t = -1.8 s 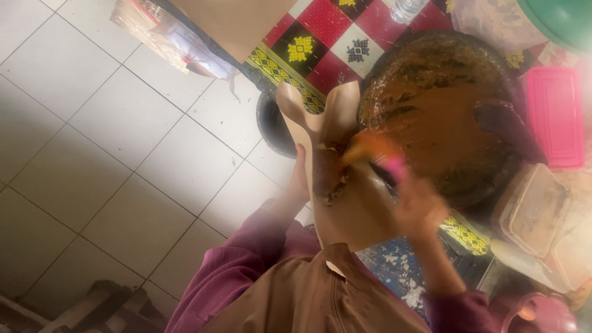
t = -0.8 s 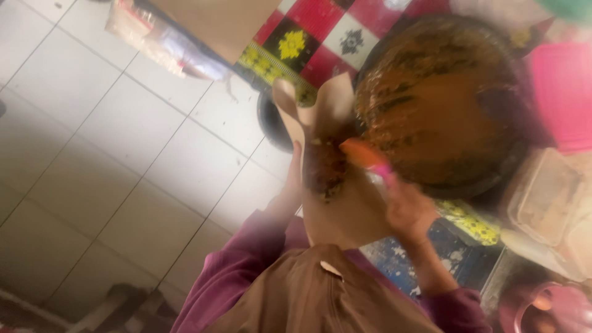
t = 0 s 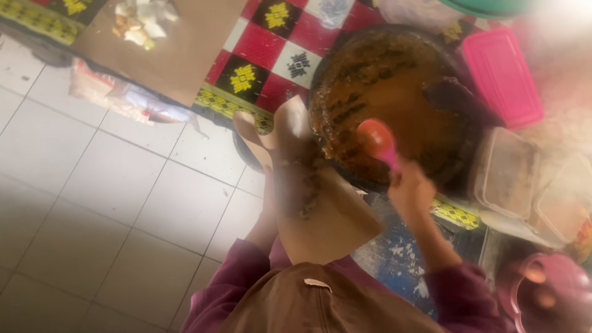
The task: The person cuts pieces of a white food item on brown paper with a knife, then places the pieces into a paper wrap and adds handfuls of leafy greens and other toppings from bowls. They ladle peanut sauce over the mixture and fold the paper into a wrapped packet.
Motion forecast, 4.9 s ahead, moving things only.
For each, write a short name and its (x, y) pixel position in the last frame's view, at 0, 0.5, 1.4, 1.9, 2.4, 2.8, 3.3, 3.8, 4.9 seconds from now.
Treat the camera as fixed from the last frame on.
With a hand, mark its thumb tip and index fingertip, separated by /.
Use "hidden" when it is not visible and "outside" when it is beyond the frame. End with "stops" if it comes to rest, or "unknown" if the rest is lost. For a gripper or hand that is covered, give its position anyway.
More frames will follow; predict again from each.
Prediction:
brown paper food wrap: (301, 187) (304, 186) (314, 181) (314, 180) (294, 201) (361, 233) outside outside outside
pink plastic spoon: (386, 154) (372, 97) (364, 151) (358, 150) (375, 153) stops
left hand: (264, 164)/(300, 156) (269, 167)/(301, 163) (271, 160)/(307, 153) (273, 156)/(306, 153) (261, 170)/(301, 168) (330, 196)/(368, 203) (465, 307)/(465, 292) outside/(490, 324) outside
right hand: (393, 167)/(394, 153) (381, 113)/(377, 99) (373, 168)/(375, 152) (368, 171)/(370, 155) (368, 182)/(368, 175) (391, 229)/(376, 222) outside/(484, 325) outside outside

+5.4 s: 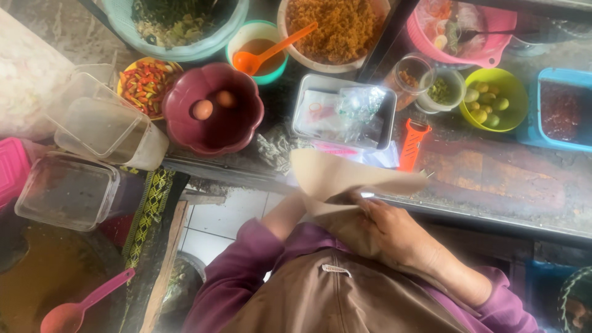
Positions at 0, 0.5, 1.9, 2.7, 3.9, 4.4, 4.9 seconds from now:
brown paper food wrap: (347, 199) (381, 194) (393, 172) (437, 141) (440, 144) (415, 143) (398, 139)
left hand: (352, 171)/(359, 152) (359, 214)/(362, 153) (340, 191)/(348, 162) (367, 181)/(375, 155) (420, 191)/(402, 139) (407, 167)/(390, 130) (401, 175)/(390, 134)
right hand: (368, 219)/(356, 194) (358, 214)/(358, 199) (378, 133)/(355, 129) (573, 194)/outside (453, 169)/(478, 152) (409, 187)/(447, 175) (410, 175)/(413, 149)

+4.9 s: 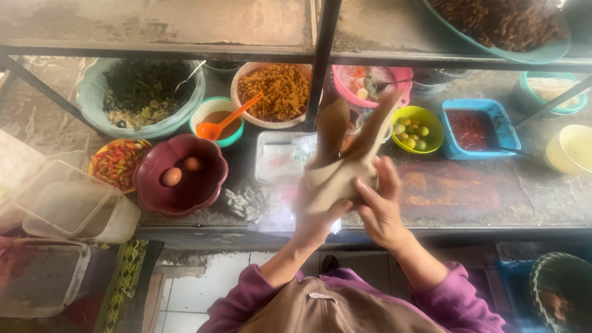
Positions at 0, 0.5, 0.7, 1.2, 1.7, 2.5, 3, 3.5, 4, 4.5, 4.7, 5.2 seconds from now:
brown paper food wrap: (340, 171) (349, 193) (368, 210) (362, 202) (327, 231) (302, 226) (304, 210) (303, 216) (302, 208) (302, 209) (304, 207) (311, 210)
left hand: (349, 201)/(335, 169) (329, 227)/(337, 203) (344, 231)/(352, 227) (350, 235)/(340, 199) (318, 263)/(322, 237) (304, 246)/(304, 225) (302, 229)/(297, 226) (287, 216)/(284, 206) (294, 232)/(295, 218) (296, 225)/(302, 222) (300, 222)/(306, 218) (312, 226)/(314, 222)
right hand: (358, 200)/(354, 178) (396, 176)/(360, 160) (408, 172)/(365, 164) (373, 179)/(369, 191) (337, 225)/(331, 222) (317, 249)/(312, 228) (321, 224)/(318, 226) (327, 218)/(331, 205) (309, 235)/(309, 222) (275, 170)/(276, 171) (277, 166)/(279, 165) (284, 153)/(285, 150)

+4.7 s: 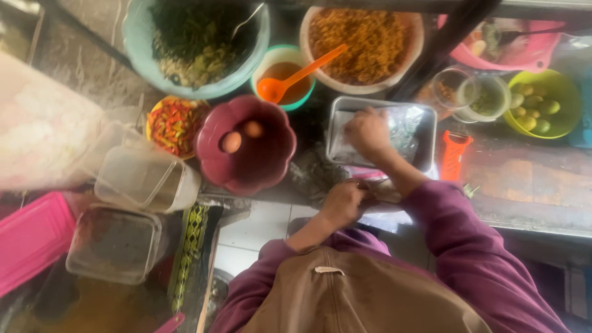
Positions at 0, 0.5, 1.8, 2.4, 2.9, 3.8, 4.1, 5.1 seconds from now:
brown paper food wrap: (381, 191) (391, 197) (388, 199) (425, 232) (473, 195) (517, 173) hidden hidden
thin rubber band: hidden hidden (410, 218) (404, 235) (452, 196) hidden hidden hidden
left hand: (369, 201)/(376, 197) (384, 208)/(385, 204) (372, 208)/(376, 204) (394, 218)/(395, 214) (452, 184)/(453, 178) (393, 195)/(390, 186) (269, 222)/(266, 216) (192, 312)/(185, 304)
right hand: (345, 131)/(347, 130) (360, 120)/(360, 116) (425, 228)/(407, 221) (415, 261)/(419, 206) (464, 215)/(469, 197) (439, 172)/(431, 162) (275, 152)/(262, 148) (185, 109)/(177, 111)

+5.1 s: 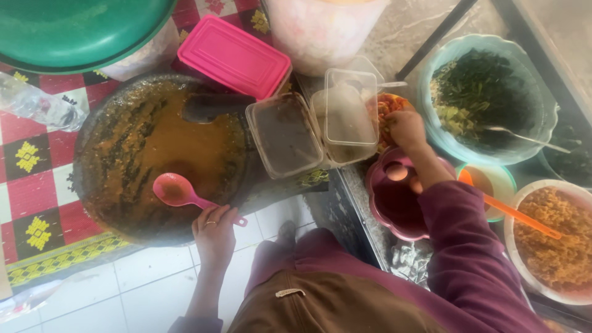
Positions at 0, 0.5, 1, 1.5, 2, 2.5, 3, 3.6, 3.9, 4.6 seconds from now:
pink plastic spoon: (194, 199) (247, 190) (225, 185) (210, 183) stops
dark stone pestle: (213, 106) (213, 106) (213, 106) (192, 116) (173, 125) (163, 174) (150, 142) (198, 197) (177, 148) (208, 116)
small bunch of chili peppers: hidden (391, 103) (197, 180) (112, 176) (112, 176) (112, 176) (112, 176) (112, 176) hidden hidden
left hand: (230, 220)/(234, 210) (270, 215)/(271, 212) (253, 231)/(263, 220) (135, 274)/(138, 266) (147, 245)/(150, 239) (137, 245)/(138, 236) (99, 210)/(88, 199) (108, 210)/(98, 198) stops
right hand: (389, 118)/(384, 112) (394, 101)/(392, 96) (210, 170)/(206, 168) (165, 122)/(151, 109) (177, 139)/(161, 107) (174, 186)/(150, 161) (136, 156)/(143, 126) (196, 207)/(191, 181) (165, 156)/(161, 124) (174, 109)/(186, 92)

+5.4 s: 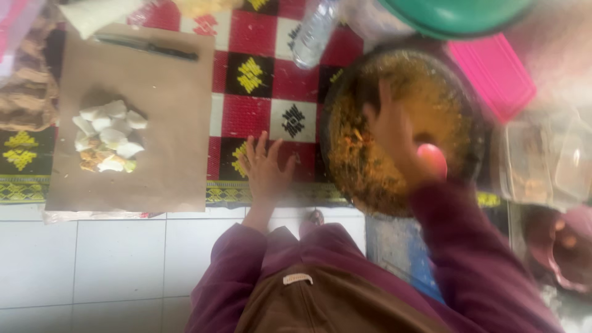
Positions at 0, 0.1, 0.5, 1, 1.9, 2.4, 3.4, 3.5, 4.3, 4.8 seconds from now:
dark stone pestle: (373, 100) (379, 103) (389, 100) (365, 124) (375, 134) (360, 153) (406, 108) (393, 111) (375, 126) (363, 141)
left hand: (292, 160)/(279, 141) (293, 159)/(280, 140) (295, 163)/(283, 145) (294, 160)/(281, 142) (292, 160)/(276, 141) (291, 160)/(276, 141) (293, 160)/(279, 141) (293, 159)/(278, 140) (292, 163)/(288, 151) (356, 180)/(365, 159)
right hand: (368, 113)/(386, 85) (370, 112)/(386, 84) (375, 101)/(392, 79) (362, 135)/(375, 104) (373, 144)/(385, 114) (357, 153)/(366, 119) (397, 99)/(407, 86) (390, 113)/(404, 92) (370, 129)/(391, 103) (372, 158)/(371, 141)

